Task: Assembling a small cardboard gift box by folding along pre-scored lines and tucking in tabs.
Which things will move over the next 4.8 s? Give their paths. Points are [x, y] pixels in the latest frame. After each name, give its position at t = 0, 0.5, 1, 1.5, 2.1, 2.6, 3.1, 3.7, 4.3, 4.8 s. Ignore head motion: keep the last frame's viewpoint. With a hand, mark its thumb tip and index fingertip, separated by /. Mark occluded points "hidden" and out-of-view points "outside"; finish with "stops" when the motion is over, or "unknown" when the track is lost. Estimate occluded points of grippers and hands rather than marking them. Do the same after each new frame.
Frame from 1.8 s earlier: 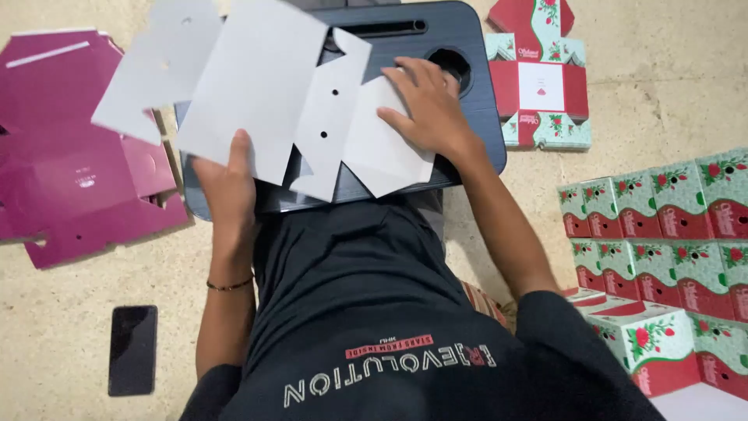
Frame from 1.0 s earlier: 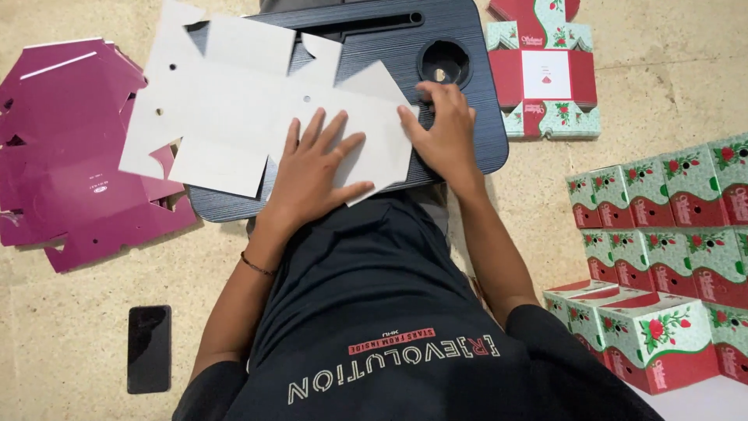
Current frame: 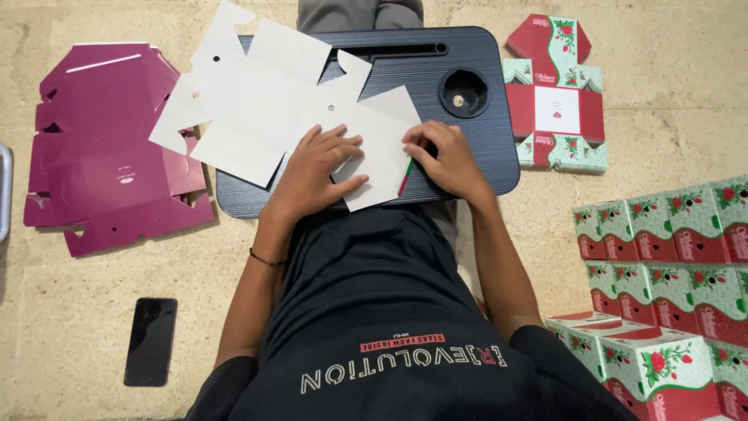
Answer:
red and mint floral gift box blank with white inside: [286, 117] [282, 111] stops
left hand: [369, 181]/[363, 156] [381, 171]/[363, 151] [387, 185]/[373, 141] [367, 169]/[372, 143] [374, 177]/[371, 143] [374, 177]/[371, 142] [374, 176]/[369, 142] [374, 176]/[369, 141] [367, 171]/[370, 140] [369, 171]/[370, 141]
right hand: [403, 146]/[404, 143] [392, 150]/[418, 135] [398, 156]/[416, 116] [373, 189]/[391, 128] [375, 188]/[394, 130] [397, 156]/[418, 107] [387, 165]/[406, 110] [363, 201]/[374, 137] [388, 167]/[403, 117] [375, 181]/[396, 120]

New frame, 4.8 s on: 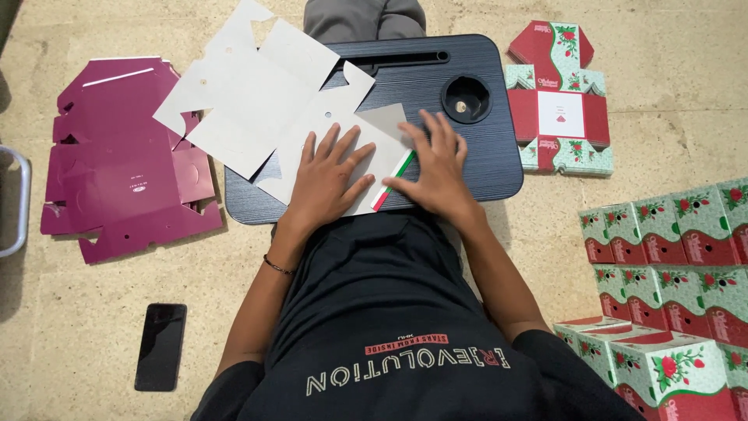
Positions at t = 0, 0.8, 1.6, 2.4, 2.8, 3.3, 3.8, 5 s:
red and mint floral gift box blank with white inside: [284, 113] [286, 112] [313, 123] [328, 127] stops
left hand: [372, 175]/[373, 145] [393, 181]/[389, 182] [369, 149]/[376, 138] [352, 157]/[340, 130] [364, 165]/[343, 128] stops
right hand: [379, 185]/[399, 124] [416, 135]/[423, 123] [355, 186]/[384, 156] [401, 142]/[419, 117] [385, 163]/[402, 122] [376, 179]/[390, 133] [381, 163]/[403, 115] [377, 176]/[393, 121]

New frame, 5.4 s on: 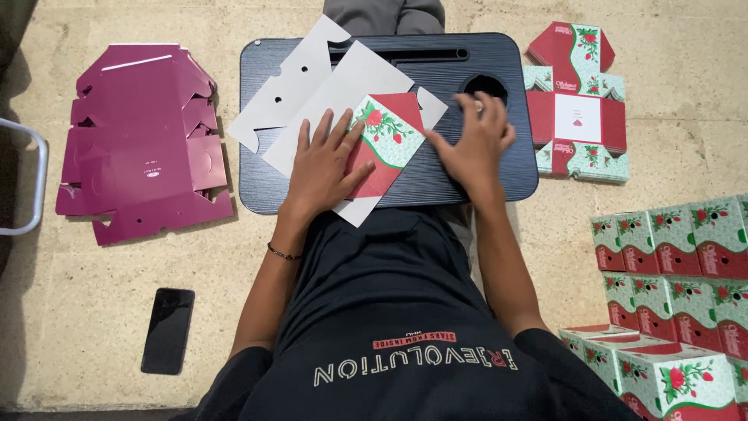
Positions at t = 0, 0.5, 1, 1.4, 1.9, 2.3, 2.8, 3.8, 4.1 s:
red and mint floral gift box blank with white inside: [341, 122] [340, 122] [338, 124] [355, 101] [374, 115] [378, 115] [387, 108] [380, 114] [371, 120]
left hand: [375, 161]/[362, 122] [375, 164]/[363, 125] [394, 194]/[361, 132] [356, 171]/[379, 131] [388, 186]/[388, 164] [421, 211]/[410, 163] [425, 214]/[434, 167] [371, 178]/[391, 160] [381, 183]/[384, 154]
right hand: [425, 132]/[457, 99] [494, 125]/[527, 108] [496, 130]/[526, 112] [507, 119]/[529, 127] [501, 116]/[518, 112] [461, 125]/[482, 101] [456, 135]/[453, 114] [456, 131]/[472, 129] [417, 156]/[403, 135]

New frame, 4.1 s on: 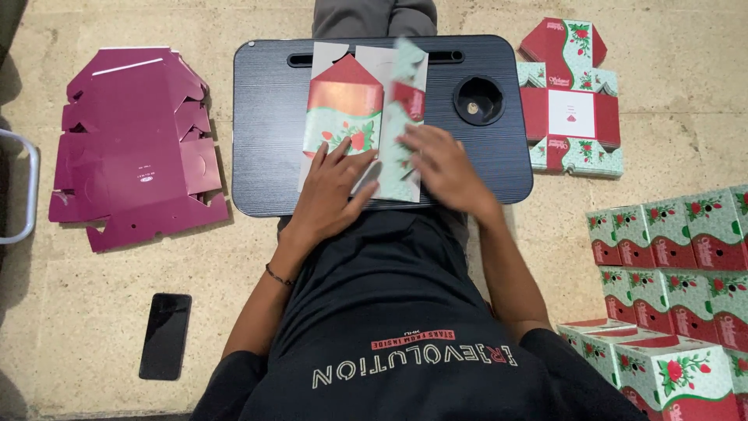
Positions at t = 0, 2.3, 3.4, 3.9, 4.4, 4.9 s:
right hand: [413, 156]/[398, 135] [404, 148]/[428, 113] [407, 158]/[421, 118] [407, 125]/[418, 108] [405, 122]/[420, 99] [403, 152]/[415, 106]

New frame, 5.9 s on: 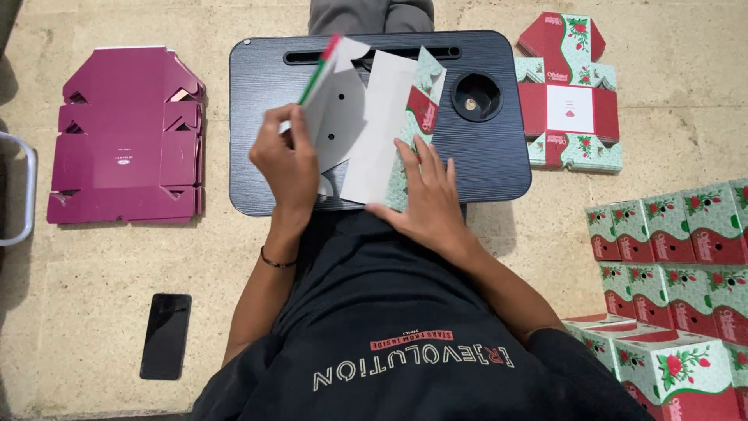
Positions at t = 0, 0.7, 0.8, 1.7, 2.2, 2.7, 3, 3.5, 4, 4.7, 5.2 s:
red and mint floral gift box blank with white inside: [368, 123] [419, 110] [413, 110] [378, 123] [375, 120] [372, 119] [374, 121] [373, 121] [374, 120] [375, 122] [370, 119]
left hand: [294, 111]/[299, 112] [309, 128]/[309, 114] [313, 133]/[317, 119] [329, 143]/[328, 130] [337, 149]/[346, 131] [375, 169]/[344, 121] [372, 170]/[345, 124] [372, 170]/[347, 126] [370, 171]/[347, 126] [371, 169]/[339, 120] [349, 158]/[337, 134]
right hand: [370, 207]/[398, 136] [498, 100]/[494, 84] [464, 110]/[458, 85] [420, 135]/[429, 111] [417, 141]/[425, 108] [421, 95]/[434, 83] [424, 133]/[427, 87] [419, 128]/[432, 91] [421, 103]/[444, 90] [426, 89]/[445, 90] [411, 181]/[422, 136]

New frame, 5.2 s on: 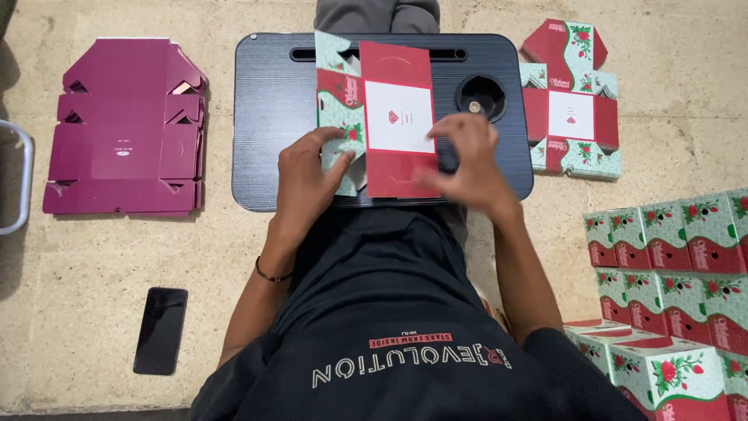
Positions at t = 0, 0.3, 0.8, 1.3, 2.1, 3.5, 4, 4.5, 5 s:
red and mint floral gift box blank with white inside: [376, 118] [374, 118] [422, 98] [415, 93] stops
left hand: [354, 156]/[343, 132] [367, 162]/[339, 97] [355, 153]/[357, 128] [335, 145]/[331, 117] [369, 165]/[371, 136] [368, 167]/[377, 146] stops
right hand: [415, 181]/[427, 137] [430, 163]/[439, 149] [497, 105]/[542, 84] [383, 199]/[399, 152] [371, 179]/[374, 164] [362, 190]/[379, 137] [394, 152]/[417, 111] [399, 149]/[420, 112] [381, 167]/[404, 119]

